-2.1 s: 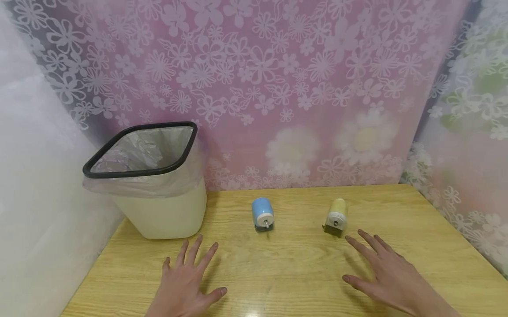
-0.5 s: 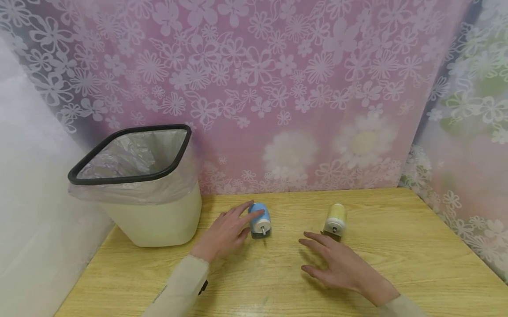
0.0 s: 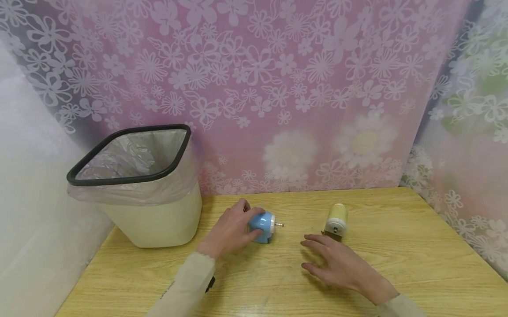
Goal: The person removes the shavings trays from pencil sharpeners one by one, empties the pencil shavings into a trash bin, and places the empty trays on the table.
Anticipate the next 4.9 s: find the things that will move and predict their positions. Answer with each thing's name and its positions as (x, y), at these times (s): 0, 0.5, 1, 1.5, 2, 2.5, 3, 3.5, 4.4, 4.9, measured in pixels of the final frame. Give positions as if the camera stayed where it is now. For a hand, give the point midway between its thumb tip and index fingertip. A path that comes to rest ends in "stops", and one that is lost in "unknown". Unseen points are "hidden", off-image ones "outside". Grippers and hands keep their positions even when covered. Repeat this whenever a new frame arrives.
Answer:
blue pencil sharpener: (263, 225) (261, 225) (256, 228) (265, 244) (271, 254) (269, 252) (266, 248) (265, 249) (262, 249) (258, 250)
clear plastic shavings tray: hidden hidden hidden (282, 239) (288, 250) (286, 253) stops
left hand: (269, 222) (271, 223) (265, 228) (271, 245) (277, 254) (277, 253) (275, 249) (275, 250) (272, 250) (268, 250)
right hand: (307, 254) (307, 254) (306, 253) (294, 245) (291, 252) (291, 256) (284, 252) (286, 253) (289, 254) (294, 255)

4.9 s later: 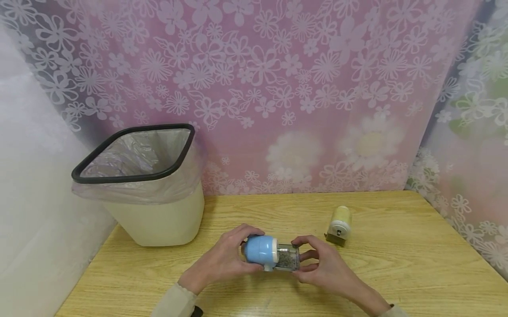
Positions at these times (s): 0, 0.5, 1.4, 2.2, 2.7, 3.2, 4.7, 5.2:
blue pencil sharpener: (260, 251) (253, 252) (249, 254) stops
clear plastic shavings tray: (287, 257) (292, 255) (299, 246) (299, 245) (300, 243) (301, 243) (305, 220) (294, 201)
left hand: (270, 251) (263, 251) (257, 251) (246, 235) (235, 216) (211, 199) (159, 184) (160, 183)
right hand: (297, 258) (303, 255) (309, 247) (309, 247) (310, 245) (311, 245) (315, 222) (304, 203)

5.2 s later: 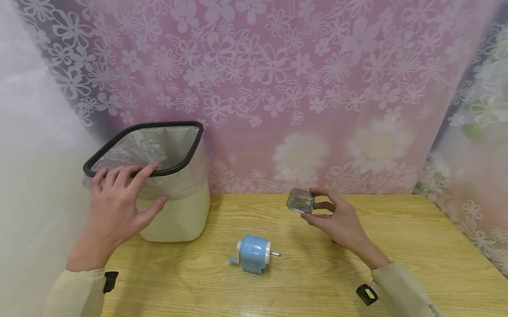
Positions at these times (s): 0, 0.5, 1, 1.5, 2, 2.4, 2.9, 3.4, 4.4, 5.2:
clear plastic shavings tray: (301, 202) (285, 188) (260, 164) (240, 154) (226, 144) (214, 137) (205, 131) (189, 126) (175, 127) (167, 130)
right hand: (311, 204) (296, 190) (271, 167) (251, 156) (236, 147) (224, 139) (214, 132) (197, 125) (181, 125) (175, 134)

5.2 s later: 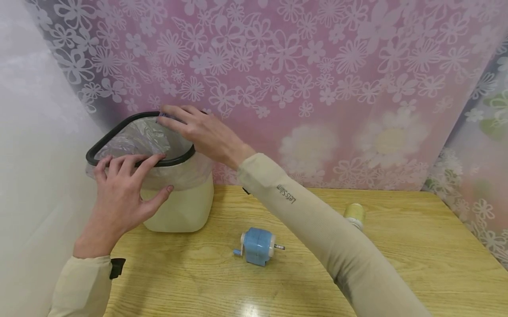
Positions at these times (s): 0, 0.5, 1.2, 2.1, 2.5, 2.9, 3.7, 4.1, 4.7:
clear plastic shavings tray: (172, 120) (170, 123) (185, 122) (207, 127) (217, 129) (228, 134) (249, 148) (261, 156) (273, 174)
right hand: (180, 124) (178, 129) (193, 122) (217, 129) (227, 133) (240, 138) (262, 152) (273, 160) (284, 178)

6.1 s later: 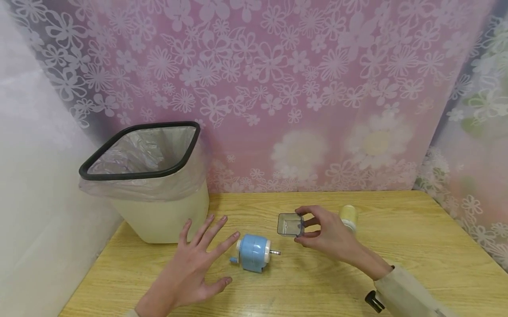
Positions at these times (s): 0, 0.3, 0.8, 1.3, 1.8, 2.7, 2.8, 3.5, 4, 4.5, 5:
clear plastic shavings tray: (291, 225) (297, 235) (306, 249) (307, 258) (292, 257) (286, 257) (285, 250) stops
left hand: (241, 256) (248, 264) (257, 272) (252, 270) (238, 268) (234, 268) (235, 268) (264, 251) (288, 249) (307, 253) (335, 261)
right hand: (301, 226) (307, 236) (313, 252) (311, 262) (301, 263) (294, 265) (295, 264) (339, 261) (355, 260) (366, 259) (380, 255)

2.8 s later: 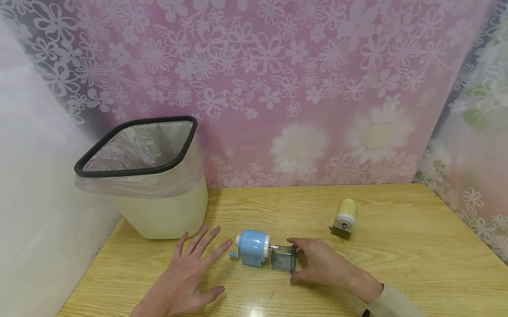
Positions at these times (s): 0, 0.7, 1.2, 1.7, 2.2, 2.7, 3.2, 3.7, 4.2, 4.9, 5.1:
yellow pencil sharpener: (345, 218) (345, 218) (345, 218) (345, 218) (345, 218) (345, 218) (348, 213) (348, 222) (350, 227) (347, 229) (346, 230)
left hand: (234, 263) (263, 247) (288, 245) (306, 248) (335, 256) (361, 241) (362, 232) (368, 228) (356, 227) (346, 229) (345, 231)
right hand: (294, 259) (339, 255) (354, 254) (365, 253) (380, 249) (386, 250) (388, 250) (392, 249) (389, 250) stops

